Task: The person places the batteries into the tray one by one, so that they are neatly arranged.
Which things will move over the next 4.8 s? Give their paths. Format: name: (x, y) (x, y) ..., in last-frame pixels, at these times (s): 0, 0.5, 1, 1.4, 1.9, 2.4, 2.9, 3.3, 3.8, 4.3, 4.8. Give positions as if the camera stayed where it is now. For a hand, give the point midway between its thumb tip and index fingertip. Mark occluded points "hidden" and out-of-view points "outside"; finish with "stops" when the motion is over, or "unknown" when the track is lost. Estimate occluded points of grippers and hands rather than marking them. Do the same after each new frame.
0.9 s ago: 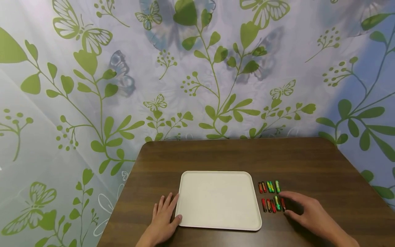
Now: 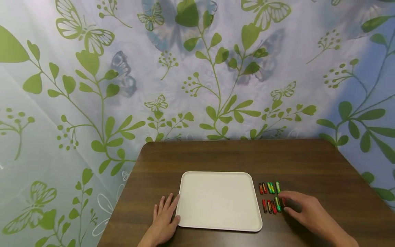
red and black battery: (284, 202) (261, 192) (232, 186) (213, 185) (194, 191) (182, 198) stops
right hand: (285, 204) (262, 194) (233, 188) (215, 186) (196, 191) (183, 198) (181, 198) (185, 198) (201, 198) (228, 199) (256, 207)

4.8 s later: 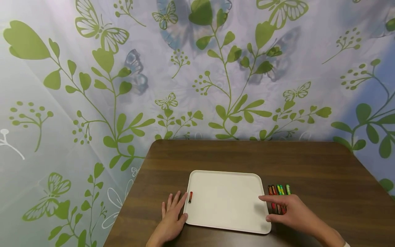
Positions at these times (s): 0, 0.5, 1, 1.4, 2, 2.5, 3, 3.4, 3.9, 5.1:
green and yellow battery: (288, 207) (288, 207) (288, 207) (288, 207) (286, 206) (263, 197) (233, 190) (215, 187) (197, 194) (191, 197)
right hand: (266, 209) (291, 212) (292, 211) (290, 210) (288, 208) (266, 198) (235, 191) (217, 187) (199, 194) (192, 197)

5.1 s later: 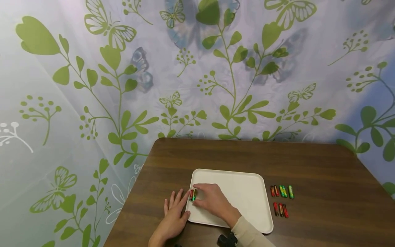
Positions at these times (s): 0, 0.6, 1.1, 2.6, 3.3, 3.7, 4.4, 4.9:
red and black battery: (285, 211) (285, 211) (285, 211) (285, 211) (286, 210) (277, 203) (228, 195) (209, 193)
right hand: (195, 195) (208, 197) (227, 206) (287, 211) (288, 210) (279, 204) (230, 196) (210, 194)

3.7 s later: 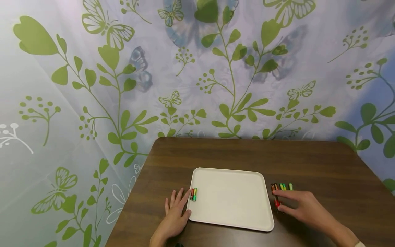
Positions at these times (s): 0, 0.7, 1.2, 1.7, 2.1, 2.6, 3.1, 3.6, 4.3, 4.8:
red and black battery: (277, 201) (228, 194) (209, 192) (200, 193) (197, 195) stops
right hand: (279, 203) (230, 195) (211, 193) (201, 193) (198, 195) (200, 194) (212, 194) (233, 197) (263, 204) (284, 209)

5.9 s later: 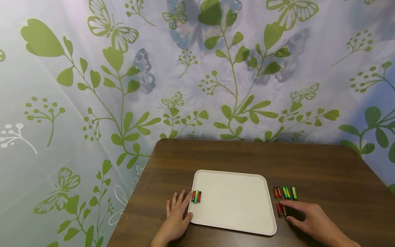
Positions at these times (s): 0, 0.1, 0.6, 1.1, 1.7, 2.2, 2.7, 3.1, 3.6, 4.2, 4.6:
black and copper battery: (285, 211) (285, 211) (280, 207) (255, 200) (227, 195) (211, 192) (204, 196) stops
right hand: (286, 211) (287, 211) (282, 208) (258, 201) (230, 195) (213, 192) (205, 196) (202, 197) (207, 197) (222, 195) (240, 199)

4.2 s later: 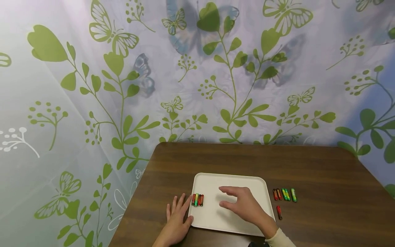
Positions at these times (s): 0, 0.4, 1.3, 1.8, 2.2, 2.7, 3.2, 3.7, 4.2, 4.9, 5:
red and black battery: (279, 212) (279, 212) (279, 212) (279, 212) (279, 211) (271, 203) (240, 197) (222, 198) (209, 198) (205, 199) (205, 199)
right hand: (222, 197) (240, 202) (276, 211) (280, 213) (281, 212) (273, 205) (243, 198) (224, 199) (211, 198) (206, 200) (205, 200)

